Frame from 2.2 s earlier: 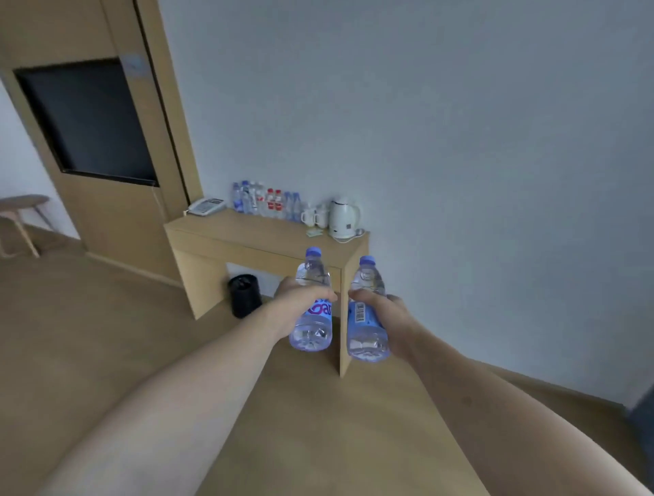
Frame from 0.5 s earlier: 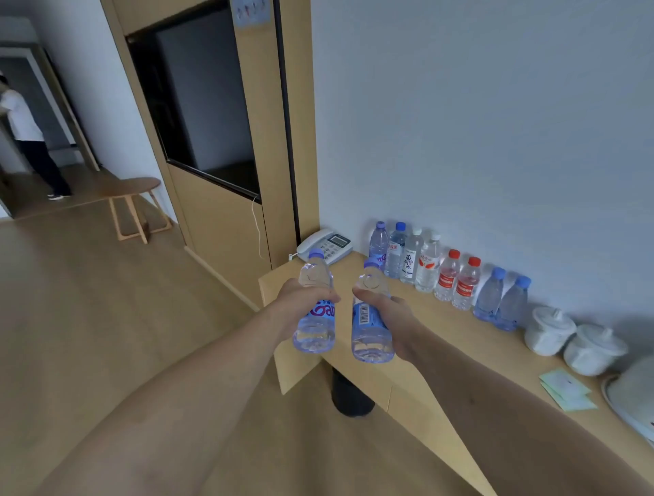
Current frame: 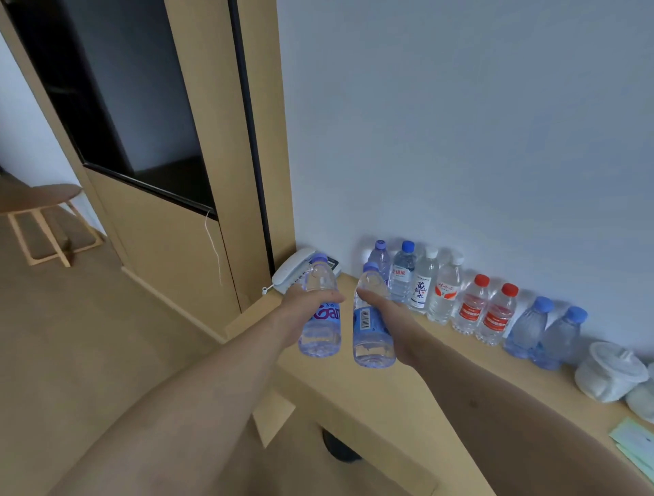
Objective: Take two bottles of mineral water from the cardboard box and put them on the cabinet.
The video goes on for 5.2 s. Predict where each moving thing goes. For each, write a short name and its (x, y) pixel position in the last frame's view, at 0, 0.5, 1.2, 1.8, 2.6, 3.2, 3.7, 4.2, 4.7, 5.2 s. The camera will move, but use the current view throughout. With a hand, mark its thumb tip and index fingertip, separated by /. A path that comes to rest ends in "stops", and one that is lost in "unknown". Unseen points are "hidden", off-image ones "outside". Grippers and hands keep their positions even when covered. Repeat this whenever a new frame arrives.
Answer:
Ganten water bottle with blue label: (320, 308) (320, 258) (343, 260) (354, 262) (355, 252) (358, 248) (358, 248) (358, 248) hidden hidden
Ganten water bottle with blue label: (373, 318) (341, 260) (356, 269) (351, 268) (335, 260) (330, 253) (323, 257) (323, 257) hidden hidden
left hand: (345, 300)/(334, 298) (336, 240)/(331, 248) (342, 264)/(346, 254) (351, 265)/(358, 248) (348, 256)/(353, 244) (348, 233)/(349, 228) (383, 242)/(392, 227) (511, 382)/(549, 345) unknown
right hand: (356, 292)/(360, 300) (339, 253)/(351, 260) (355, 263)/(366, 264) (349, 273)/(365, 267) (328, 265)/(352, 264) (330, 249)/(360, 248) (378, 250)/(411, 244) (496, 424)/(589, 415) unknown

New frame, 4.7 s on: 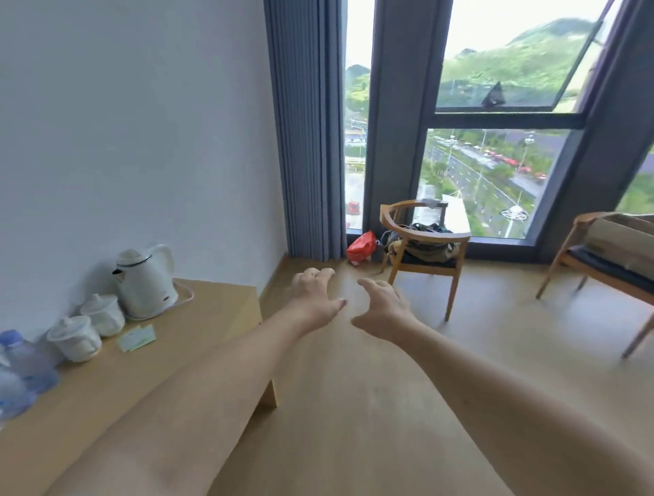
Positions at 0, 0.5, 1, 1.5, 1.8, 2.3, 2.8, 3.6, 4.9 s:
Ganten water bottle with blue label: hidden hidden hidden hidden hidden hidden hidden (643, 212) (621, 242)
left hand: (346, 296)/(331, 269) (496, 279)/(489, 254) (556, 237)/(557, 220) (614, 215)/(612, 201) (639, 199)/(637, 188) (644, 190)/(646, 182) (649, 187)/(651, 181) (652, 213)/(651, 211) (622, 240)/(626, 243)
right hand: (353, 319)/(359, 279) (491, 295)/(509, 272) (551, 246)/(579, 235) (604, 225)/(630, 217) (628, 206)/(651, 198) (638, 197)/outside (648, 192)/outside outside outside

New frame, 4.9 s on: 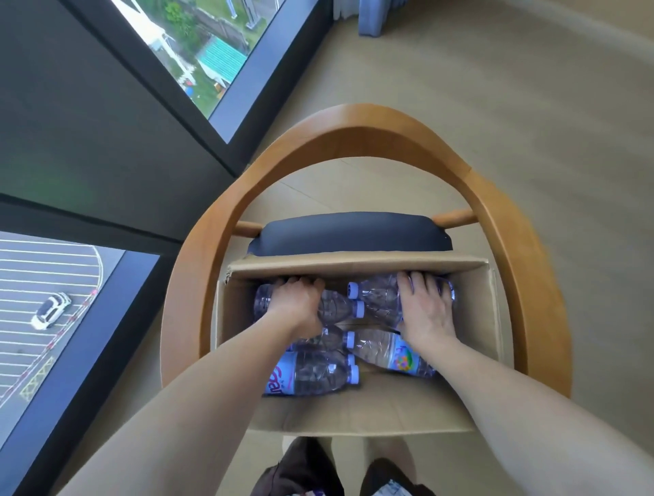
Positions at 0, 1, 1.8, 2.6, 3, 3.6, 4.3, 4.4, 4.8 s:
Ganten water bottle with blue label: (307, 305) (236, 358) hidden hidden hidden hidden hidden hidden hidden
Ganten water bottle with blue label: (401, 297) (316, 330) hidden hidden hidden hidden hidden hidden hidden
left hand: (311, 321)/(315, 291) (253, 391)/(264, 338) unknown
right hand: (402, 323)/(401, 276) (286, 349)/(289, 333) unknown

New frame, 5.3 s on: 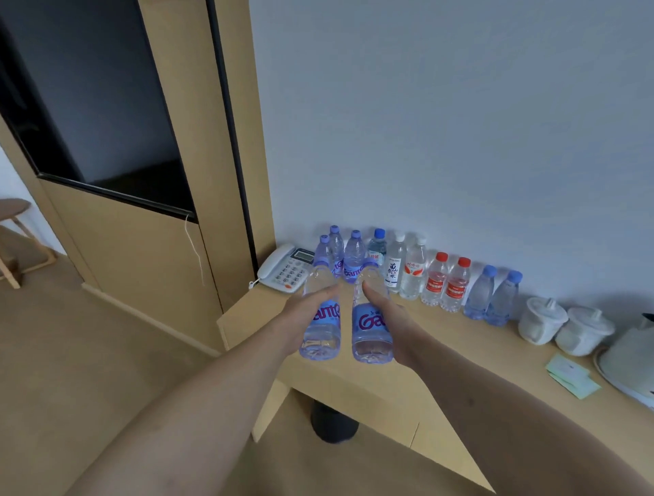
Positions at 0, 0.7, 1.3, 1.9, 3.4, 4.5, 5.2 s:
Ganten water bottle with blue label: (321, 312) (321, 261) (343, 259) (345, 259) (332, 247) hidden hidden
Ganten water bottle with blue label: (372, 314) (354, 264) (362, 264) (363, 261) (352, 250) hidden hidden
left hand: (346, 287)/(338, 301) (340, 255)/(331, 251) (348, 269)/(347, 249) (348, 262)/(348, 251) (433, 290)/(446, 260) unknown
right hand: (360, 285)/(356, 311) (352, 253)/(360, 263) (354, 267)/(370, 263) (358, 270)/(368, 263) (431, 308)/(478, 288) unknown

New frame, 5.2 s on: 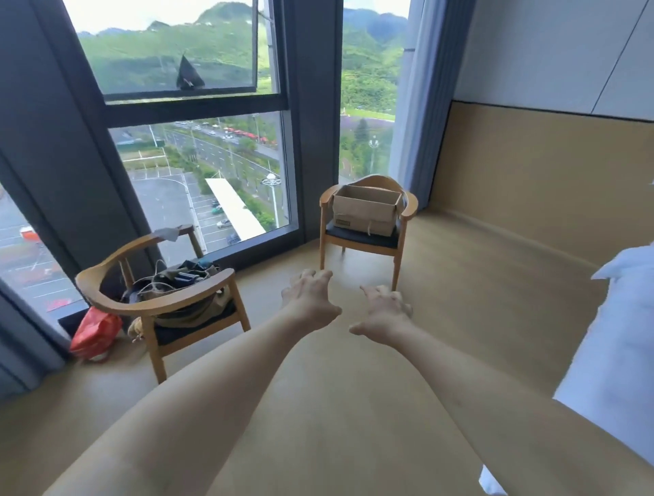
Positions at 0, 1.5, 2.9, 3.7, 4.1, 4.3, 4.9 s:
Ganten water bottle with blue and pink label: hidden hidden (350, 205) (349, 211) (349, 211) (351, 207) (347, 174)
Ganten water bottle with blue label: hidden hidden (380, 205) (380, 217) (379, 214) (375, 207) (359, 172)
left hand: (340, 308)/(329, 272) (357, 189)/(354, 178) (355, 205)/(356, 206) (363, 213)/(361, 216) (362, 213)/(360, 216) (363, 208)/(363, 211) (347, 166)/(347, 167)
right hand: (347, 324)/(361, 283) (361, 191)/(369, 182) (369, 207)/(376, 210) (376, 223)/(382, 220) (375, 219)/(382, 219) (372, 212)/(378, 212) (356, 173)/(358, 177)

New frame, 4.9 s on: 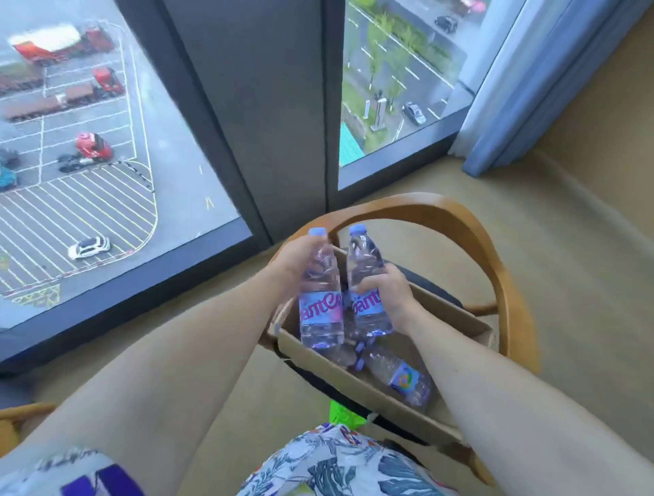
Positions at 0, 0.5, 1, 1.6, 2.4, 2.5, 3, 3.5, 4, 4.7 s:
Ganten water bottle with blue and pink label: (321, 294) (121, 350) outside hidden hidden hidden hidden hidden hidden hidden
Ganten water bottle with blue label: (367, 285) (166, 309) outside hidden hidden hidden hidden hidden hidden hidden
left hand: (327, 244)/(328, 253) (67, 292)/(60, 326) outside unknown
right hand: (355, 293)/(364, 281) (118, 291)/(148, 299) outside unknown

